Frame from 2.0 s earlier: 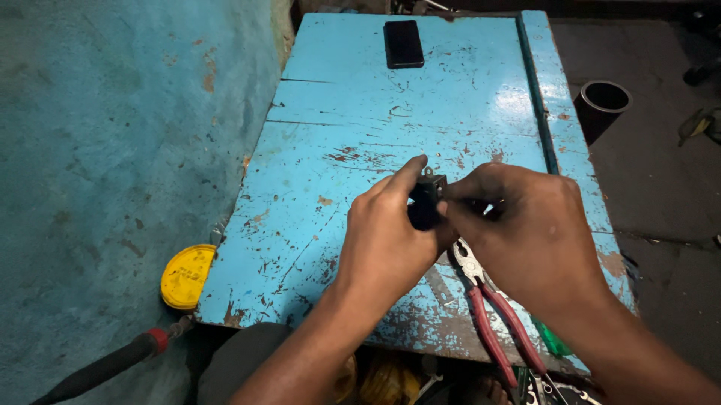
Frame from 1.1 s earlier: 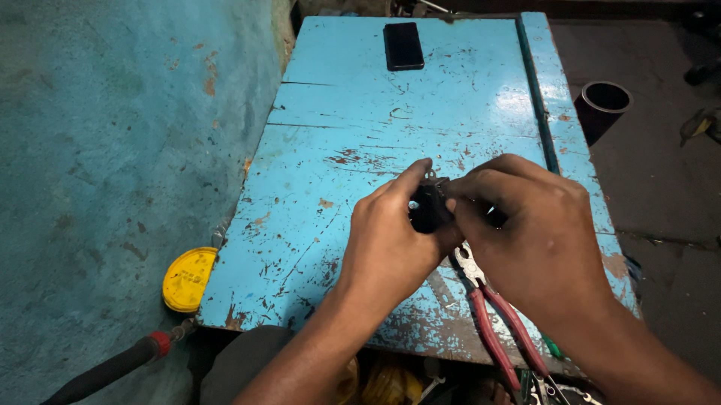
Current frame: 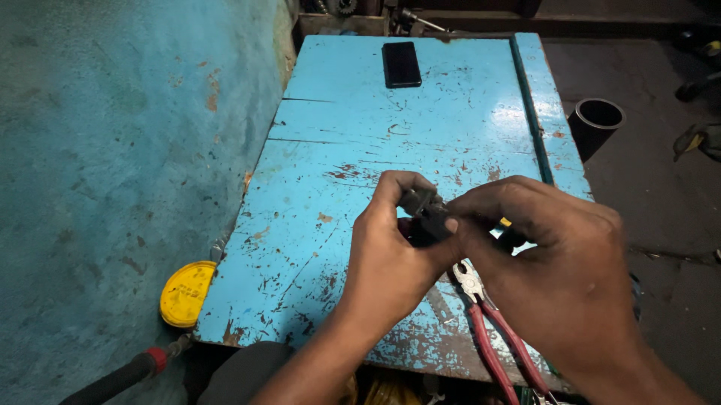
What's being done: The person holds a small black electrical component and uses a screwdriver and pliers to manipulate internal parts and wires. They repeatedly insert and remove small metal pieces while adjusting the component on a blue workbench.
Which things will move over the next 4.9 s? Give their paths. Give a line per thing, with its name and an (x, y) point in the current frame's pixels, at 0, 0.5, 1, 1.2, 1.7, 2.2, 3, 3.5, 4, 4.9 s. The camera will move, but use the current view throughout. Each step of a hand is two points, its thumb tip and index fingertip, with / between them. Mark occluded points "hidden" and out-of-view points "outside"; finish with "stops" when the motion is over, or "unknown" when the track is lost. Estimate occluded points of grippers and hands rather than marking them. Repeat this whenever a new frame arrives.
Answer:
left hand: (465, 225)/(431, 194) (469, 235)/(430, 195) (463, 242)/(432, 197) (457, 239)/(432, 195) (459, 232)/(431, 196) (474, 245)/(445, 179) (492, 253)/(442, 180) (475, 244)/(439, 179) (476, 250)/(437, 174) (465, 222)/(441, 186)
right hand: (456, 225)/(455, 210) (456, 236)/(455, 221) (460, 244)/(455, 228) (461, 242)/(454, 221) (454, 237)/(449, 216) (473, 233)/(462, 212) (467, 217)/(467, 200) (466, 222)/(465, 205) (466, 227)/(464, 204) (471, 220)/(468, 202)

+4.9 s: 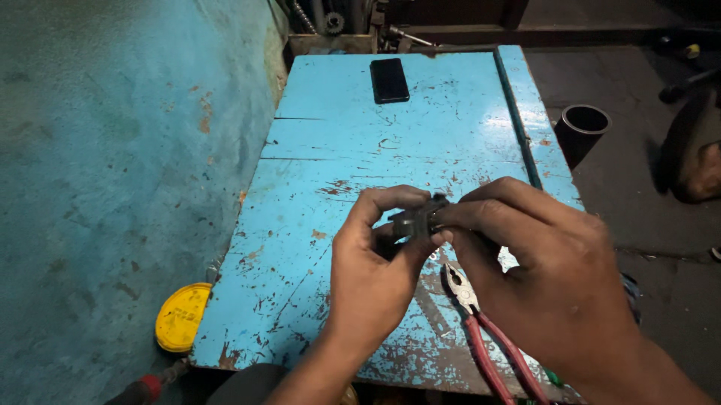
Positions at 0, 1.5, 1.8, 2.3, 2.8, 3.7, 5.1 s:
black plastic electrical component: (417, 222) (396, 216) (392, 218) (390, 220) (396, 226) (388, 221) (401, 229)
small metal spring with brush tip: hidden (429, 228) (421, 238) (417, 245) (421, 252) (416, 246) (434, 243)
left hand: (448, 234)/(423, 201) (423, 221)/(403, 172) (419, 239)/(388, 184) (409, 250)/(388, 185) (422, 257)/(391, 195) (408, 252)/(385, 190) (407, 255)/(405, 193)
right hand: (451, 233)/(448, 216) (444, 247)/(433, 231) (439, 253)/(432, 237) (430, 261)/(422, 241) (432, 263)/(425, 249) (443, 256)/(432, 245) (446, 253)/(437, 231)

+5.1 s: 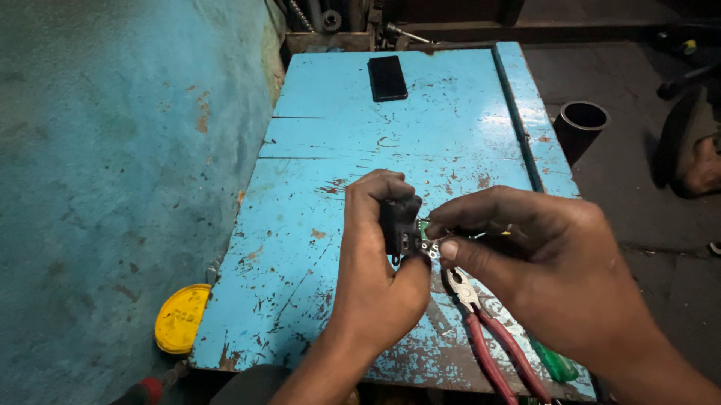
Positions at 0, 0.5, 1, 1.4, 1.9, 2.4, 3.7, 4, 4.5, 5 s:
black plastic electrical component: (400, 227) (410, 233) (409, 234) (409, 236) (408, 236) (412, 236) (411, 234) (407, 230) (412, 231) (407, 224)
left hand: (407, 253)/(404, 191) (429, 257)/(425, 197) (442, 249)/(425, 196) (446, 253)/(429, 199) (443, 255)/(430, 199) (445, 252)/(431, 199) (427, 266)/(430, 201) (418, 259)/(419, 194) (438, 249)/(417, 192) (432, 244)/(411, 189)
right hand: (446, 250)/(437, 229) (449, 252)/(438, 226) (439, 260)/(430, 228) (447, 254)/(434, 223) (443, 263)/(430, 230) (444, 258)/(433, 230) (439, 268)/(426, 234) (423, 273)/(419, 244) (436, 256)/(432, 240) (450, 251)/(438, 210)

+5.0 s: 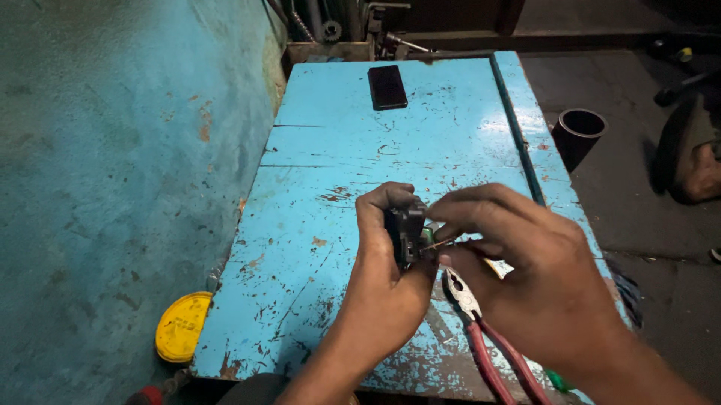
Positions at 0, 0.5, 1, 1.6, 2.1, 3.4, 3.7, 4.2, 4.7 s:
black plastic electrical component: (406, 233) (369, 216) (373, 216) (377, 221) (373, 222) (379, 232) stops
screwdriver with green handle and yellow shaft: (554, 379) (511, 306) (510, 271) (590, 212) (569, 300) (554, 281) (550, 276) (545, 277) (544, 280)
small metal spring with brush tip: (436, 244) (389, 226) (396, 225) (404, 226) (397, 228) (403, 240) stops
left hand: (430, 252)/(409, 198) (401, 234)/(369, 179) (404, 234)/(375, 180) (420, 224)/(391, 176) (412, 218)/(389, 188) (430, 225)/(396, 195) stops
right hand: (448, 260)/(436, 219) (489, 292)/(503, 285) (500, 246)/(501, 197) (569, 210)/(528, 213) (492, 278)/(474, 255) (492, 253)/(468, 251) (499, 253)/(468, 251) (499, 250)/(466, 249) (490, 258)/(467, 254)

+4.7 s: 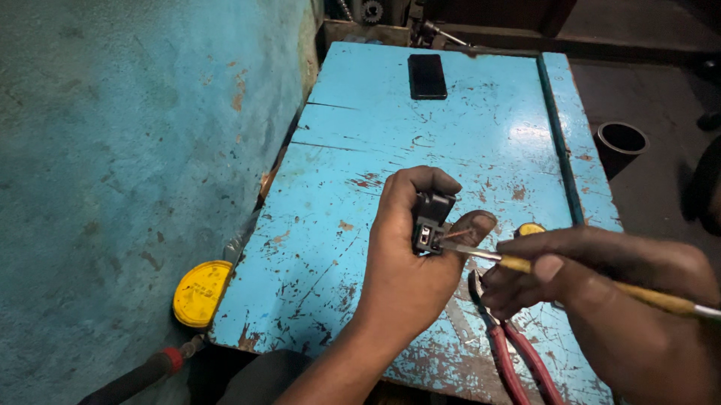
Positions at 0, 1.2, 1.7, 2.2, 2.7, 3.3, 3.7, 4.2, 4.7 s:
black plastic electrical component: (429, 223) (421, 214) (429, 225) (439, 218) (443, 221) (450, 223) (447, 230) (451, 232) (453, 234)
screwdriver with green handle and yellow shaft: (636, 292) (513, 263) (507, 301) stops
left hand: (485, 222)/(454, 187) (473, 203)/(440, 181) (482, 213)/(448, 191) (474, 243)/(457, 209) (478, 246)/(463, 217) (494, 259)/(478, 238) (499, 261)/(482, 245) (499, 260)/(481, 252) (503, 263)/(483, 263)
right hand: (546, 264)/(517, 256) (508, 265)/(515, 273) (437, 389)/(463, 358) (450, 370)/(460, 351) (480, 366)/(492, 366) (485, 370)/(495, 362) (487, 375)/(501, 369) (497, 380)/(508, 374) (485, 377)/(502, 378)

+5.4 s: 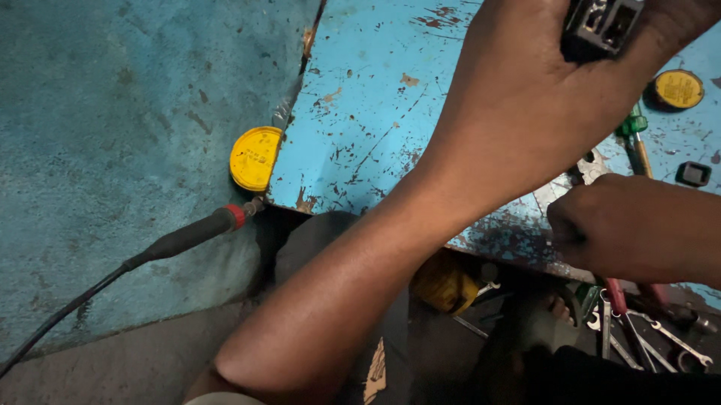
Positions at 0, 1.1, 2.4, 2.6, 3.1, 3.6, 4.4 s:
black plastic electrical component: (603, 23) (618, 45) (570, 11) (602, 27) (602, 32) (621, 33) (616, 41)
small metal spring with brush tip: hidden hidden hidden (697, 128) (672, 70) (631, 72) (674, 67)
left hand: (689, 35)/(619, 84) (683, 23)/(605, 101) outside (699, 36)/outside (686, 24)/outside (678, 50)/outside (659, 76)/outside
right hand: (570, 257)/(586, 251) (579, 262)/(591, 252) (602, 228)/(616, 217) (662, 147)/(666, 106) (694, 83)/(691, 59) (687, 84)/(669, 66) (666, 88)/(662, 60)

